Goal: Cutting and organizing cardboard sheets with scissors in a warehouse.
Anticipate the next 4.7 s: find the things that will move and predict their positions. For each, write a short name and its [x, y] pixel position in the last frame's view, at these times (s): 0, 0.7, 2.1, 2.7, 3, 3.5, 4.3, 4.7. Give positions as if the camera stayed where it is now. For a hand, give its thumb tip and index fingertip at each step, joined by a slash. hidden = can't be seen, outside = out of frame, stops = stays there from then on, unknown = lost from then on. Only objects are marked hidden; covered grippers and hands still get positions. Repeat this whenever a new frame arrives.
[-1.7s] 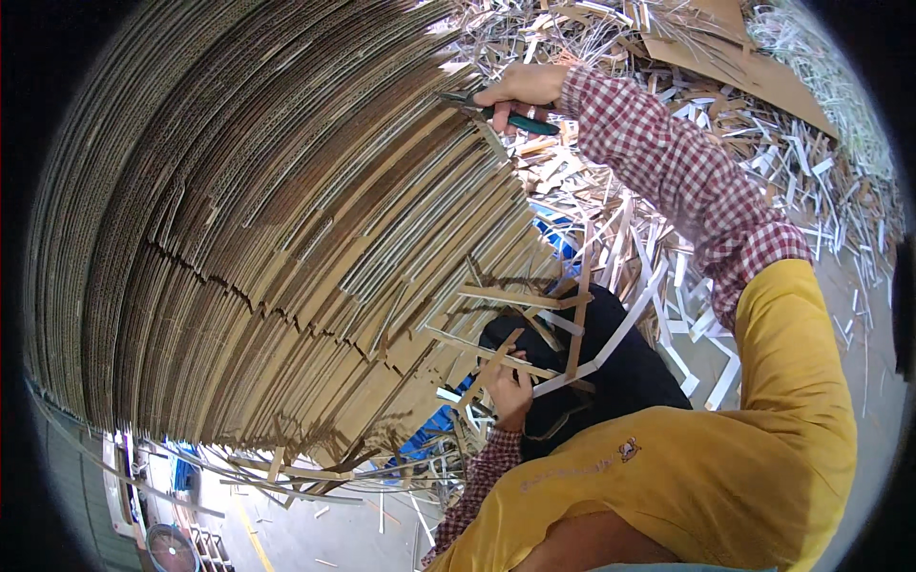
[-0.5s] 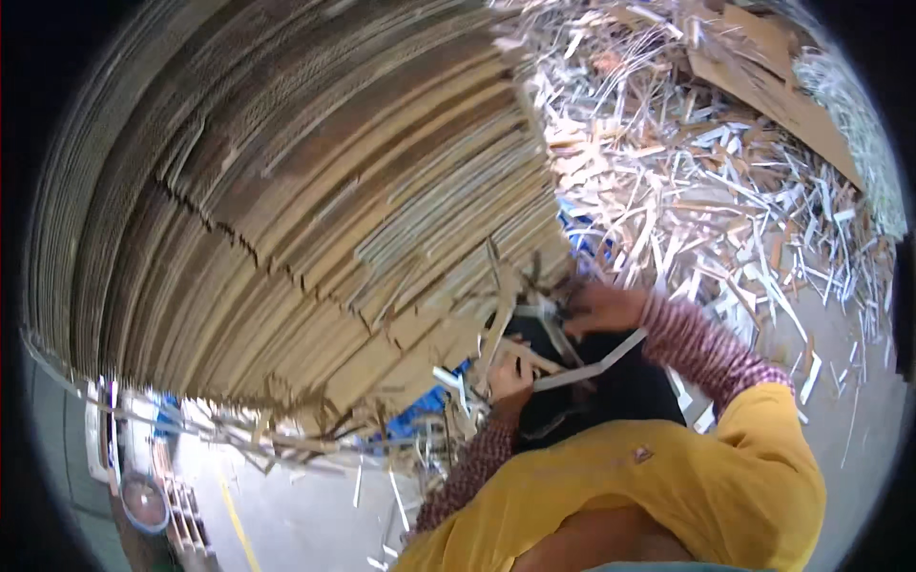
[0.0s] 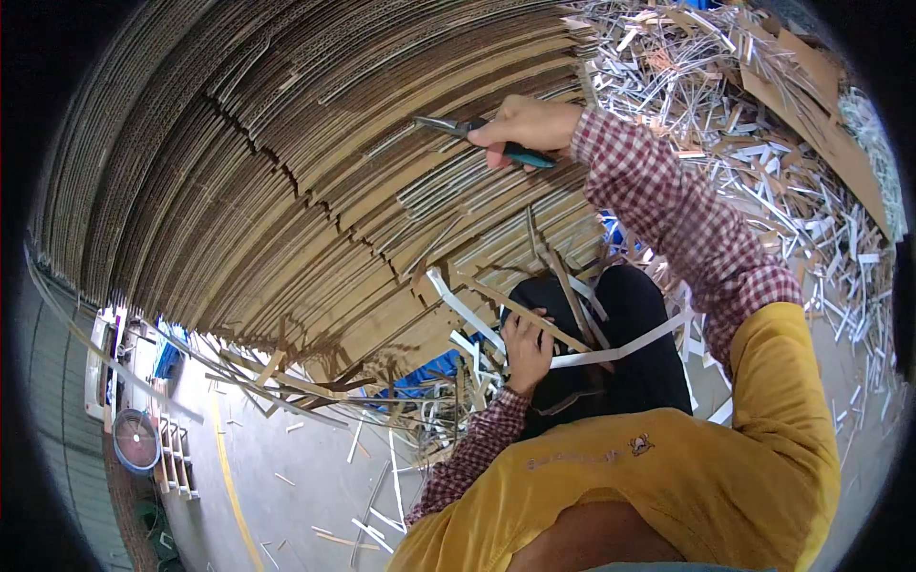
green-handled needle-nose pliers: [479, 133] [537, 78] [653, 231] [595, 79] [620, 135] [655, 193] [554, 31] [654, 149]
right hand: [474, 141]/[497, 165] [536, 88]/[539, 111] [644, 224]/[640, 221] [589, 90]/[605, 118] [635, 148]/[631, 166] [643, 197]/[658, 215] [554, 49]/[567, 75] [655, 172]/[654, 176]

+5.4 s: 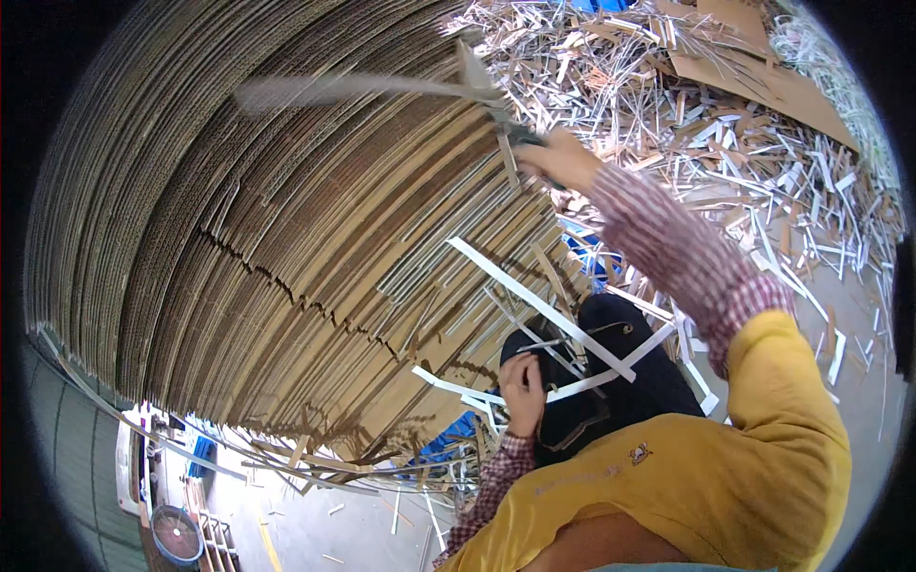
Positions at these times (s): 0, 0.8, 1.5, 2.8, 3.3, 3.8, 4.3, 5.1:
green-handled needle-nose pliers: [518, 134] [617, 120] [517, 138] [465, 90] [557, 284] [367, 195] [500, 206] [557, 301]
left hand: [532, 363]/[532, 358] [364, 110]/[358, 111] [550, 345]/[544, 337] [554, 351]/[550, 348] [553, 353]/[550, 349] [549, 352]/[547, 349] [554, 351]/[551, 348] [528, 302]/[521, 288]
right hand: [519, 155]/[532, 170] [639, 157]/[616, 151] [510, 169]/[531, 177] [450, 83]/[475, 111] [550, 297]/[570, 300] [369, 215]/[403, 236] [493, 200]/[510, 222] [567, 315]/[575, 319]

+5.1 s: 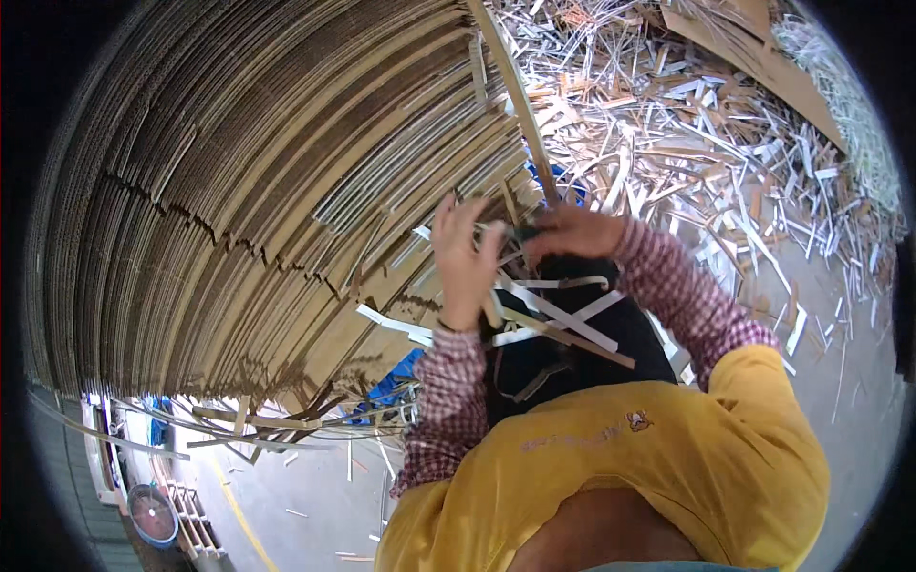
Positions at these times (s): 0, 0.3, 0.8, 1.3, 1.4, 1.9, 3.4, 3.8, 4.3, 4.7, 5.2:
green-handled needle-nose pliers: [524, 233] [493, 106] [540, 154] [479, 137] [470, 134] [489, 152] [544, 325] [474, 144] [481, 135] [522, 294] [507, 121]
left hand: [492, 232]/[484, 216] [432, 251]/[431, 250] [463, 252]/[457, 239] [440, 203]/[434, 188] [454, 176]/[446, 155] [413, 230]/[409, 212] [467, 276]/[459, 261] [428, 246]/[416, 228] [467, 139]/[463, 119] [447, 233]/[437, 213] [415, 280]/[408, 264]
right hand: [537, 249]/[543, 255] [491, 103]/[499, 132] [520, 171]/[520, 173] [476, 143]/[485, 162] [460, 141]/[473, 162] [493, 166]/[493, 182] [537, 317]/[538, 305] [478, 159]/[485, 176] [469, 128]/[483, 151] [508, 284]/[519, 285] [499, 119]/[513, 140]

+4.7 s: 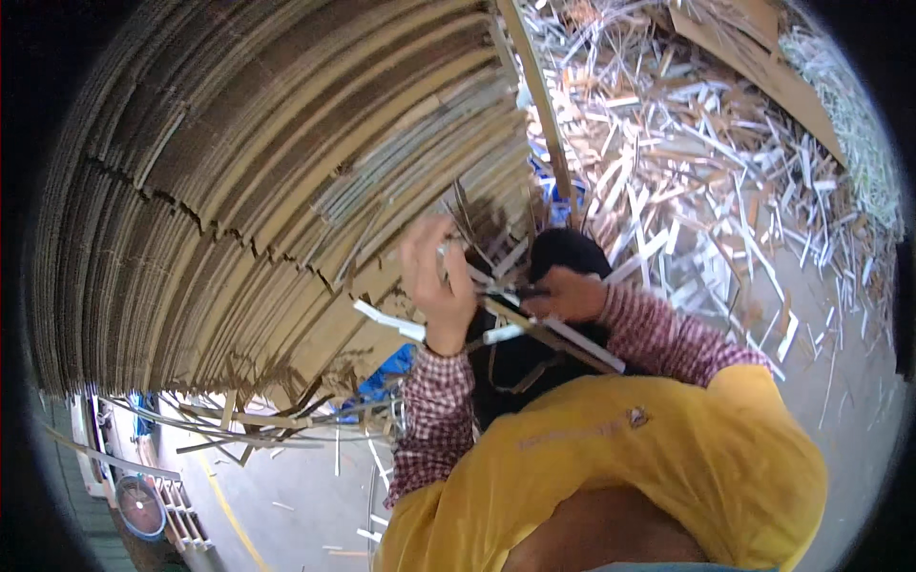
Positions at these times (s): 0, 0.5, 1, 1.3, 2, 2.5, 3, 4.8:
green-handled needle-nose pliers: [525, 293] [517, 113] [516, 98] [526, 267] [450, 220] [396, 189] [480, 285] [499, 150]
left hand: [453, 228]/[443, 205] [413, 275]/[406, 258] [404, 285]/[400, 269] [455, 258]/[440, 231] [377, 269]/[364, 247] [382, 226]/[378, 198] [387, 277]/[383, 253] [451, 199]/[448, 183]
right hand: [512, 283]/[522, 284] [509, 110]/[521, 133] [502, 103]/[518, 129] [516, 267]/[515, 250] [428, 266]/[459, 269] [395, 198]/[417, 218] [485, 301]/[492, 297] [498, 163]/[506, 182]

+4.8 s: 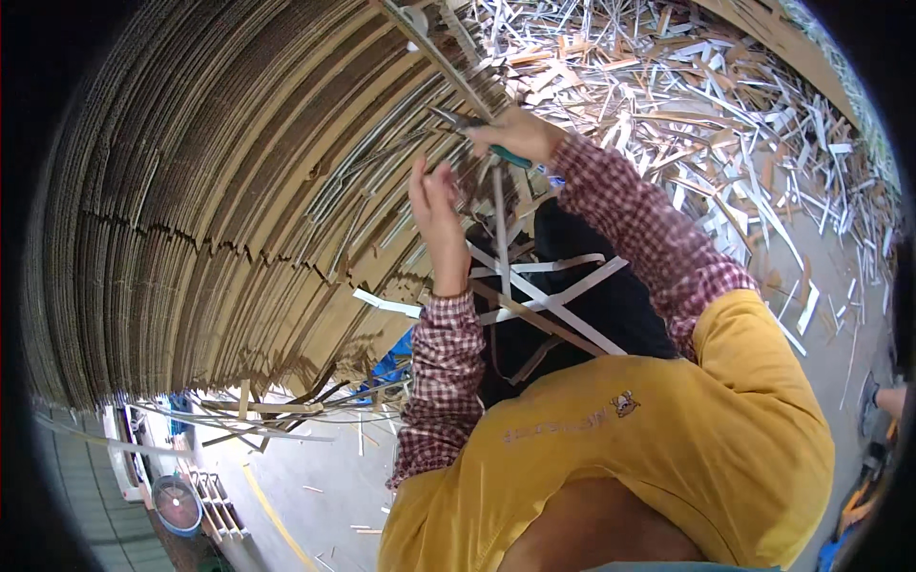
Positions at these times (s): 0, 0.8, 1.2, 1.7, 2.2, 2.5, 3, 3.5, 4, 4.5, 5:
green-handled needle-nose pliers: [474, 130] [452, 127] [572, 213] [502, 135] [459, 145] [471, 132] [456, 117] [488, 163] [500, 219] [490, 123] [498, 283]
left hand: [427, 186]/[427, 169] [394, 222]/[375, 198] [426, 208]/[405, 168] [395, 183]/[392, 181] [470, 298]/[461, 287] [445, 262]/[434, 248] [425, 272]/[411, 256] [434, 268]/[420, 266] [428, 271]/[402, 251] [452, 298]/[432, 268] [396, 278]/[380, 260]
right hand: [472, 144]/[486, 161] [446, 139]/[463, 148] [556, 224]/[570, 231] [499, 162]/[512, 170] [457, 168]/[473, 181] [470, 149]/[484, 165] [461, 151]/[478, 157] [496, 179]/[502, 190] [493, 220]/[504, 224] [489, 138]/[496, 152] [487, 290]/[497, 287]

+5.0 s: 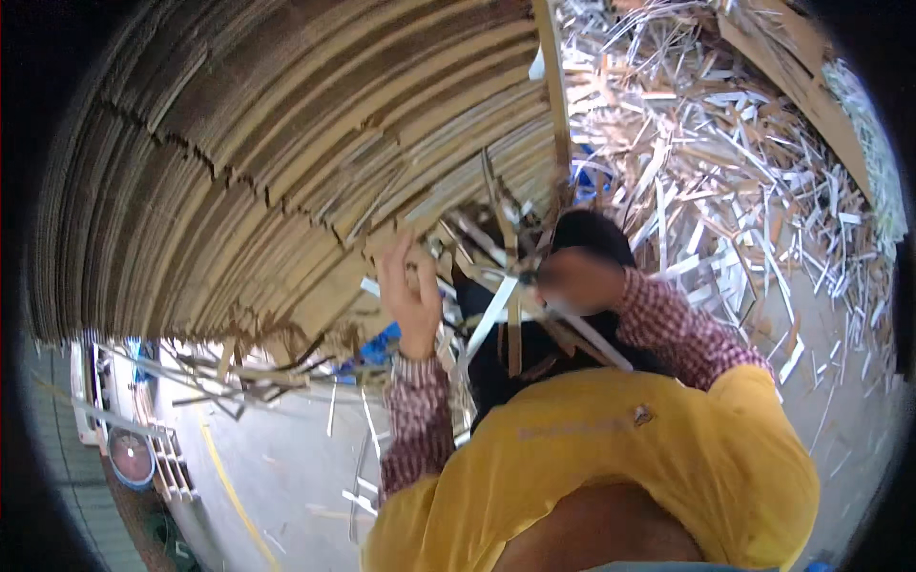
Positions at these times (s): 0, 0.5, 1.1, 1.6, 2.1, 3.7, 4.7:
green-handled needle-nose pliers: [531, 279] [433, 165] [407, 175] [411, 168] [410, 155] [530, 165] [549, 187]
left hand: [426, 254]/[412, 231] [438, 188]/[428, 163] [428, 181]/[439, 168] [438, 165]/[451, 166] [433, 151]/[446, 148] [527, 201]/[522, 188] [504, 264]/[497, 253]
right hand: [520, 284]/[528, 283] [436, 188]/[448, 193] [427, 197]/[429, 194] [433, 193]/[444, 192] [428, 171]/[447, 181] [529, 193]/[527, 180] [545, 201]/[546, 203]

